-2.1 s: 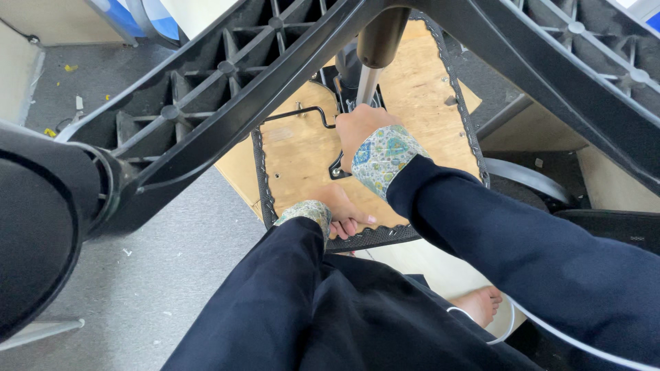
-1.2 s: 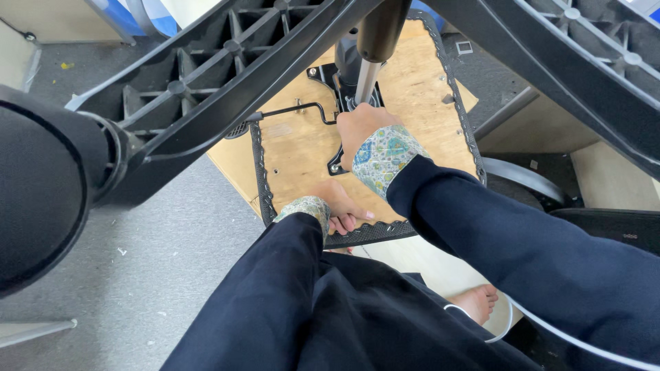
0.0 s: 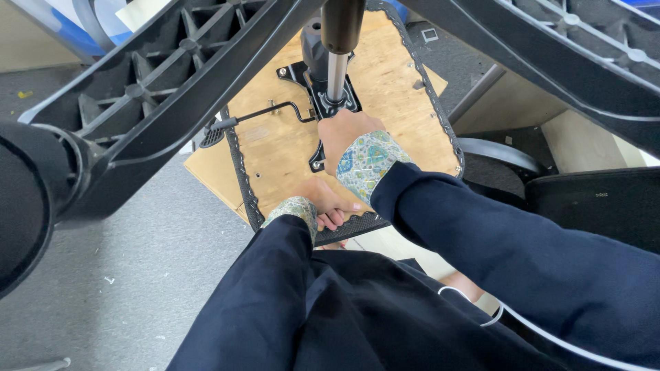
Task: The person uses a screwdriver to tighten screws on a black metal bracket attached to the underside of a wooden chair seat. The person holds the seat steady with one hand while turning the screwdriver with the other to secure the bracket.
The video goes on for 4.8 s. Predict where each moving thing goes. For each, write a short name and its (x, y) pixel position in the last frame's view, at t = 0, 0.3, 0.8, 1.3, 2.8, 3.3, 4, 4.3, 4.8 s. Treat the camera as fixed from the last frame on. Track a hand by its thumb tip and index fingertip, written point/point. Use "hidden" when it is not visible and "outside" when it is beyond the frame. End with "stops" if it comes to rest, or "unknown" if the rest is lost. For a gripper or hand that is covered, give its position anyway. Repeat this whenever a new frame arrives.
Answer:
black-handled screwdriver: hidden hidden hidden hidden (361, 167) (360, 212) (356, 211) (374, 194) (378, 192)
left hand: (360, 206)/(339, 219) (361, 206)/(341, 218) (363, 205)/(345, 217) (362, 204)/(344, 218) (362, 217)/(344, 232) (304, 243)/(290, 229) (283, 241)/(280, 237) (299, 204)/(295, 198) (278, 138)/(269, 137)
right hand: (333, 155)/(334, 143) (333, 151)/(333, 143) (338, 151)/(334, 141) (336, 152)/(334, 139) (367, 176)/(373, 171) (370, 220)/(368, 200) (374, 217)/(370, 208) (392, 194)/(380, 201) (390, 210)/(380, 200)

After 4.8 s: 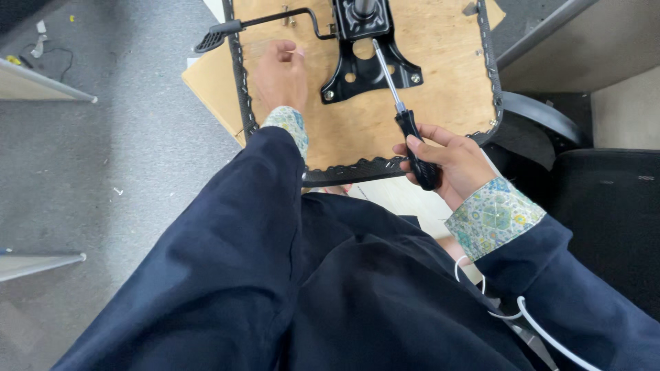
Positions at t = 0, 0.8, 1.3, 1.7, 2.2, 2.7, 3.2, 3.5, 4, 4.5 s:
black-handled screwdriver: (405, 120) (396, 124) (400, 123) (394, 129) (391, 143) (386, 150) (387, 149) (388, 142) (393, 137) (393, 138)
small silver screw: hidden hidden hidden hidden (318, 120) (270, 98) hidden hidden hidden hidden
left hand: (300, 48)/(291, 45) (287, 22)/(283, 33) (296, 51)/(289, 64) (305, 79)/(298, 89) (321, 121)/(314, 126) (276, 95)/(278, 90) (260, 80)/(261, 81) (262, 78)/(263, 76) (260, 80)/(261, 83) (270, 82)/(267, 83)
right hand: (416, 140)/(405, 131) (405, 142)/(395, 139) (408, 139)/(398, 131) (403, 144)/(392, 140) (398, 154)/(388, 156) (392, 159)/(382, 164) (391, 159)/(384, 163) (392, 154)/(387, 158) (398, 145)/(392, 152) (398, 148)/(392, 152)

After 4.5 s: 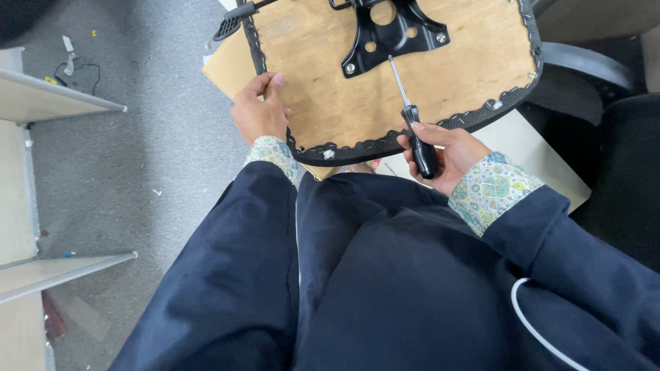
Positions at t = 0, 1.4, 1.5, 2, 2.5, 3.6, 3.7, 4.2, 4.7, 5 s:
black-handled screwdriver: (410, 115) (408, 115) (408, 115) (398, 109) (360, 101) (316, 46) (310, 44) (277, 38) (290, 46) (293, 41)
left hand: (280, 76)/(277, 78) (276, 78)/(277, 74) (275, 79)/(275, 75) (289, 88)/(283, 79) (286, 94)/(279, 89) (296, 100)/(282, 88) (293, 99)/(281, 89) (286, 93)/(274, 86) stops
right hand: (417, 125)/(411, 130) (414, 124)/(409, 133) (414, 124)/(409, 132) (403, 135)/(398, 120) (383, 127)/(380, 100) (306, 47)/(320, 19) (299, 48)/(313, 23) (258, 52)/(270, 19) (275, 57)/(285, 25) (278, 48)/(289, 17)

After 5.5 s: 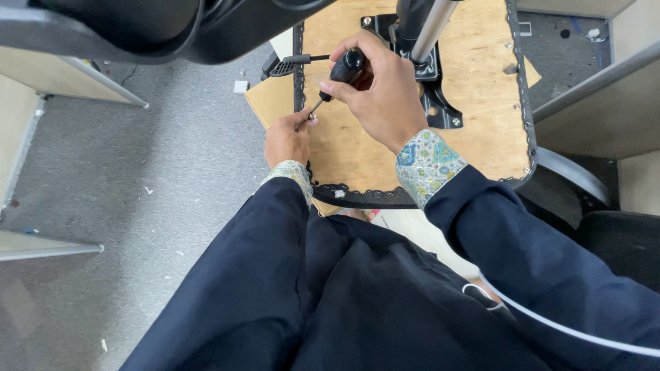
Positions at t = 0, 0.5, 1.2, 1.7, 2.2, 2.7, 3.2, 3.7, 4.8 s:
black-handled screwdriver: (336, 80) (344, 81) (324, 69) (304, 64) (320, 63) (311, 61) (313, 70) (304, 80) (311, 76)
left hand: (314, 121)/(307, 111) (313, 120)/(305, 110) (320, 119)/(309, 115) (314, 122)/(308, 111) (324, 115)/(316, 112) (316, 118)/(316, 105) (321, 118)/(319, 109) (312, 124)/(308, 126) (317, 119)/(314, 117)
right hand: (321, 86)/(338, 64) (329, 89)/(344, 64) (300, 72)/(329, 47) (275, 76)/(296, 57) (289, 67)/(307, 47) (284, 63)/(294, 35) (287, 67)/(295, 55) (275, 80)/(281, 66) (282, 80)/(292, 58)

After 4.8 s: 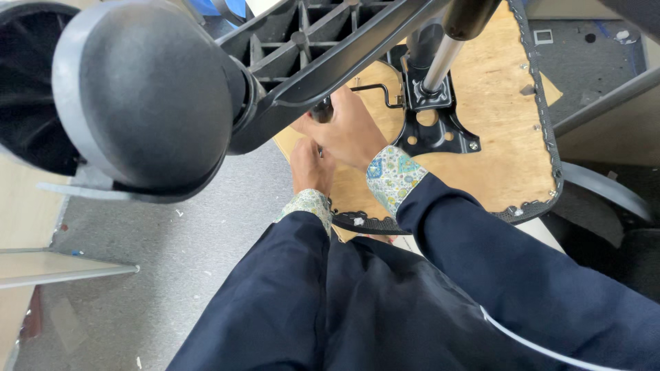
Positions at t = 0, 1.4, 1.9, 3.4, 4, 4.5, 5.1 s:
black-handled screwdriver: (322, 111) (324, 106) (308, 114) (314, 120) (314, 116) stops
right hand: (295, 117)/(303, 95) (290, 114)/(304, 101) (288, 123)/(297, 90) (286, 126)/(303, 103) (288, 121)/(288, 93) (285, 120)/(297, 103) (282, 122)/(302, 117)

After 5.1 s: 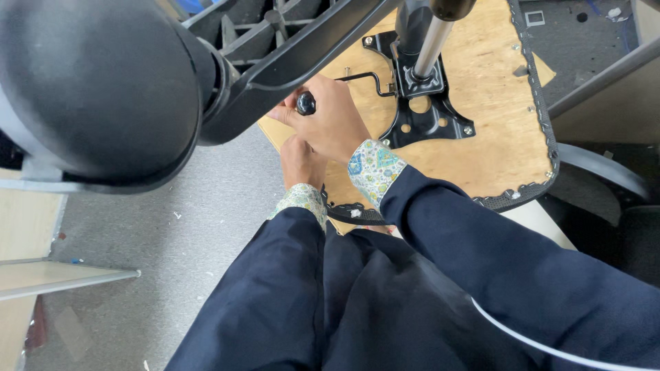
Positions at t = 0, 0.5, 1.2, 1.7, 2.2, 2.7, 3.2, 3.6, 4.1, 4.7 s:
black-handled screwdriver: (305, 104) (297, 98) (300, 104) (303, 103) (287, 110) (296, 114) (296, 102) (298, 103) (310, 105) (307, 116)
left hand: (325, 139)/(317, 137) (324, 142)/(319, 138) (322, 135)/(318, 130) (330, 140)/(326, 134) (321, 131)/(314, 121) (325, 129)/(316, 119) (323, 107)/(306, 94) (288, 95)/(295, 86) (330, 89)/(316, 71) (314, 90)/(314, 68)
right hand: (270, 114)/(291, 109) (280, 111)/(283, 76) (273, 111)/(282, 91) (270, 111)/(282, 105) (267, 124)/(275, 105) (260, 124)/(280, 106) (267, 115)/(282, 96) (281, 113)/(299, 61) (328, 188)/(331, 150) (336, 218)/(329, 181)

